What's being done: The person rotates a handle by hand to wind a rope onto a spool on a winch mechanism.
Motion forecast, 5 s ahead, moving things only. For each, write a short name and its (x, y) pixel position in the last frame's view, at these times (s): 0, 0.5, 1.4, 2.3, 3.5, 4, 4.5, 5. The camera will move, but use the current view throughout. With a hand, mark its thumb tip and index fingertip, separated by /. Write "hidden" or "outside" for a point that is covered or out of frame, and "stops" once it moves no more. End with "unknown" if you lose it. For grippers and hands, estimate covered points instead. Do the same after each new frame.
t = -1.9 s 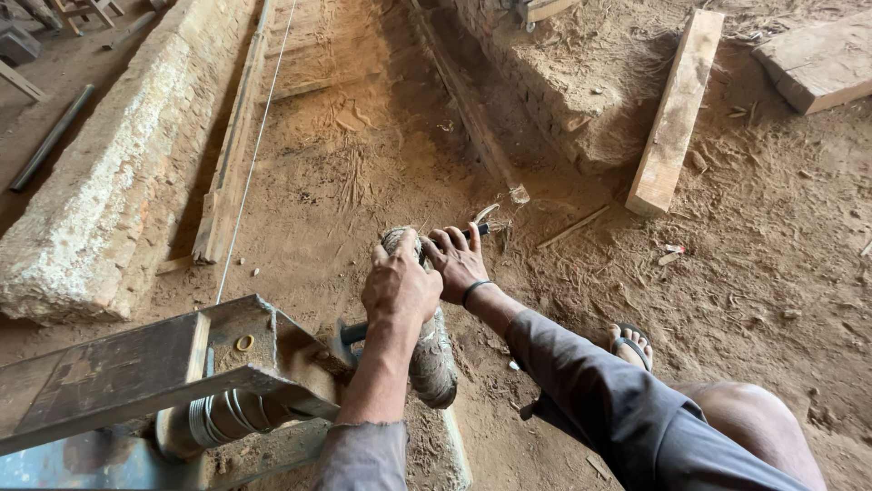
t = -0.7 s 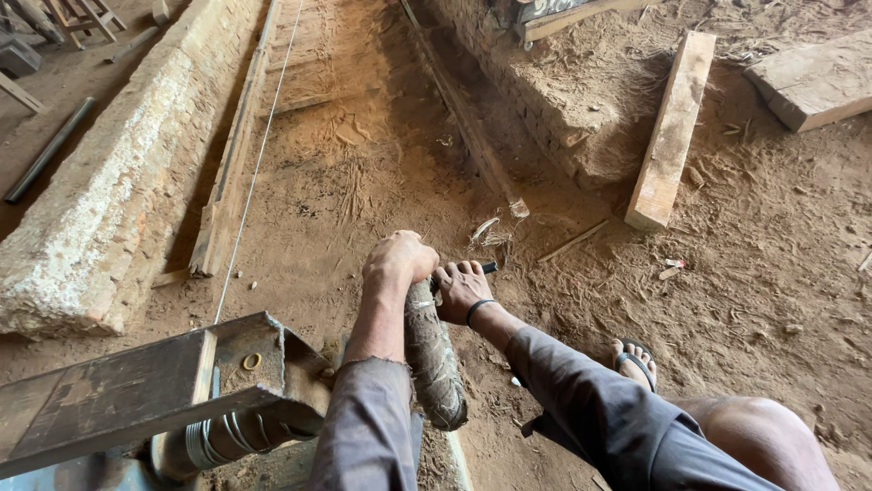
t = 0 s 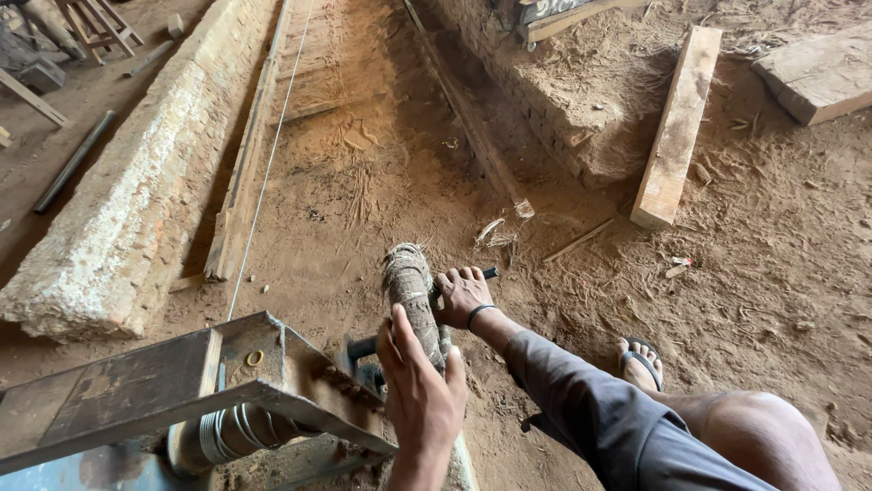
cloth-wrapped winch handwheel with crank handle: (420, 325) (419, 329) (426, 343) (420, 333) (422, 344) stops
left hand: (451, 346)/(390, 308) (443, 325)/(383, 287) (421, 299)/(376, 258) (417, 303)/(379, 260) (448, 344)/(393, 308) (427, 327)/(384, 284) (422, 318)/(384, 268) (424, 311)/(383, 261)
right hand: (435, 305)/(442, 286) (439, 312)/(439, 292) (445, 351)/(450, 324) (443, 356)/(456, 345) (458, 380)/(473, 381) (459, 384)/(465, 380) (464, 418)/(470, 393) (465, 421)/(473, 399)

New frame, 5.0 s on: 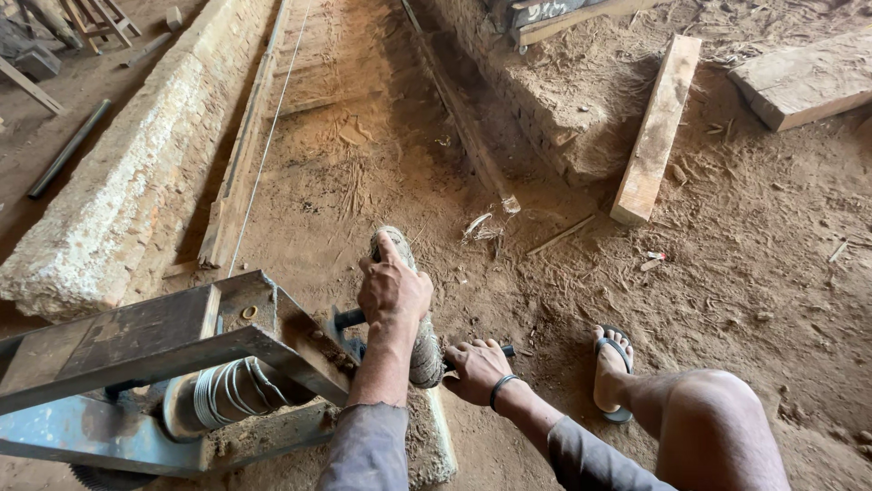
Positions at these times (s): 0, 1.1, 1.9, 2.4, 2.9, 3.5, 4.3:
left hand: (409, 276)/(372, 229) (402, 247)/(385, 228) (404, 222)/(395, 226) (404, 215)/(394, 220) (403, 208)/(392, 216) (363, 306)/(381, 323) (403, 332)/(409, 312)
right hand: (445, 383)/(453, 364) (450, 380)/(460, 365) (412, 347)/(428, 279) (382, 328)/(401, 253) (387, 304)/(396, 238) (377, 294)/(396, 228) (368, 273)/(386, 218)

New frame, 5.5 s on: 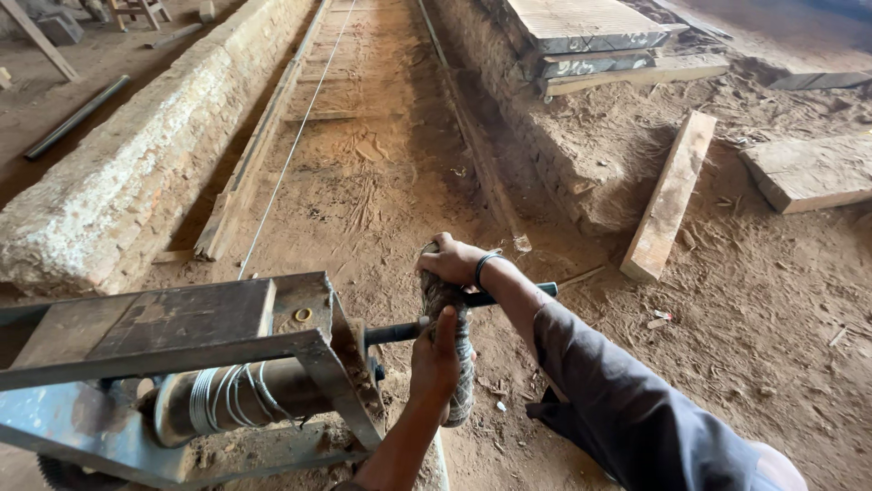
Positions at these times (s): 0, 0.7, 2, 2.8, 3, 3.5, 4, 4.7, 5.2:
left hand: (445, 306)/(464, 332) (444, 294)/(469, 324) (483, 331)/(423, 292) (490, 373)/(442, 324) (489, 380)/(447, 329) (497, 354)/(452, 305) (486, 321)/(452, 279) (472, 301)/(446, 257) (466, 287)/(440, 245)
right hand: (417, 266)/(438, 242) (484, 259)/(496, 279) (477, 226)/(498, 246) (472, 227)/(490, 242) (473, 228)/(489, 241) (471, 233)/(487, 246) (473, 237)/(486, 252) (470, 249)/(478, 255) (462, 290)/(461, 275)

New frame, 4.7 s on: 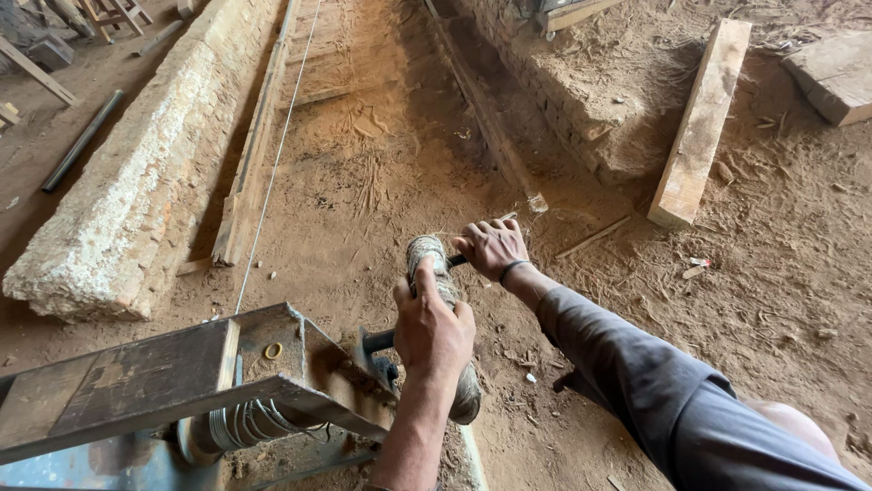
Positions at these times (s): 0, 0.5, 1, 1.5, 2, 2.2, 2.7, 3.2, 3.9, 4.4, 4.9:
left hand: (455, 303)/(421, 259) (448, 288)/(415, 245) (433, 272)/(416, 244) (444, 252)/(413, 253) (464, 333)/(410, 292) (456, 329)/(407, 288) (443, 309)/(404, 261) (435, 300)/(404, 253) (427, 278)/(403, 249) (430, 262)/(419, 266) (456, 330)/(405, 290)
right hand: (459, 237)/(470, 241) (456, 282)/(454, 265) (462, 301)/(462, 285) (466, 318)/(467, 303) (463, 317)/(466, 304) (462, 319)/(466, 307) (467, 327)/(469, 315) (472, 342)/(474, 331) (477, 364)/(485, 360) (477, 375)/(493, 375) (477, 390)/(492, 386)

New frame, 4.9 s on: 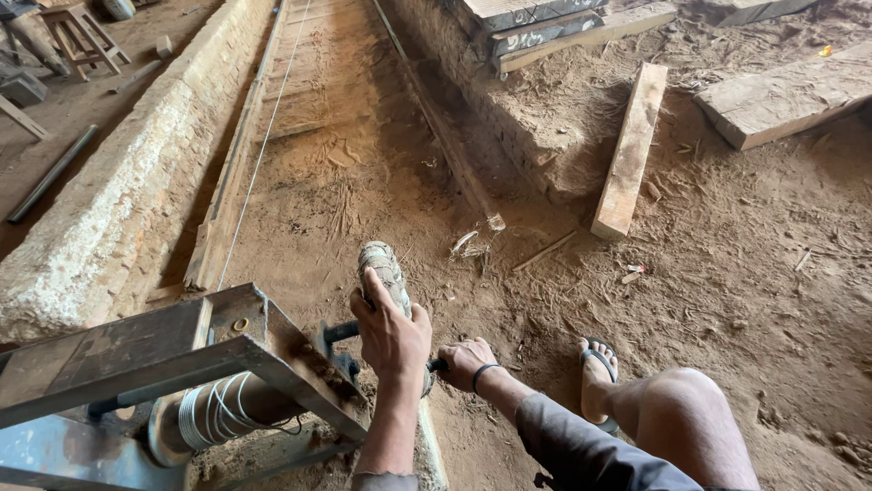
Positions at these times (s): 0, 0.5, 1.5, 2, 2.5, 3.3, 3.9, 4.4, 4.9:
left hand: (407, 305)/(361, 270) (392, 289)/(356, 252) (389, 271)/(371, 249) (389, 258)/(383, 257) (395, 257)/(390, 265) (397, 258)/(387, 265) (365, 240)/(351, 236) (404, 368)/(403, 361) (401, 343)/(424, 357)
right hand: (433, 371)/(448, 367) (441, 379)/(449, 372) (443, 389)/(455, 383) (438, 382)/(453, 375) (431, 366)/(445, 357) (415, 351)/(436, 336) (413, 335)/(432, 329) (417, 345)/(436, 333) (413, 331)/(438, 326)

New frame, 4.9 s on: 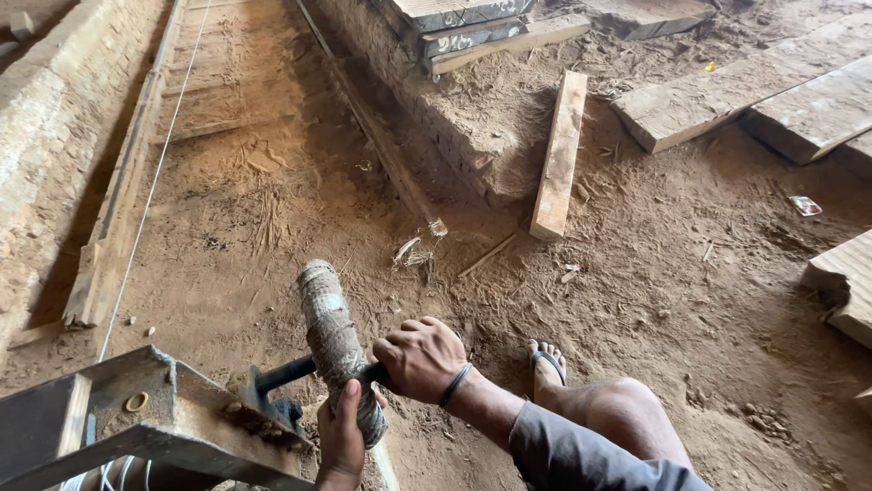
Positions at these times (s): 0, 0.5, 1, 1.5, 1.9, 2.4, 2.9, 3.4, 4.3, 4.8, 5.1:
cloth-wrapped winch handwheel with crank handle: (339, 351) (335, 350) (332, 354) (334, 354) (333, 351) (334, 345) (330, 338) (331, 333) (335, 339) (338, 344) (338, 348)
left hand: (350, 381)/(376, 392) (338, 355)/(364, 370) (319, 332)/(350, 350) (329, 321)/(343, 341) (346, 334)/(335, 333) (363, 357)/(301, 333) (371, 364)/(293, 335) (375, 374)/(309, 330) (368, 343)/(311, 304) (351, 329)/(312, 279) (345, 319)/(311, 274)
right hand: (365, 369)/(392, 359) (348, 345)/(387, 339) (340, 327)/(381, 318) (340, 291)/(376, 290) (332, 285)/(367, 277) (331, 279)/(361, 265) (327, 275)/(358, 260) (330, 271)/(356, 257) (336, 278)/(359, 266) (343, 283)/(361, 269) (342, 289)/(361, 275)

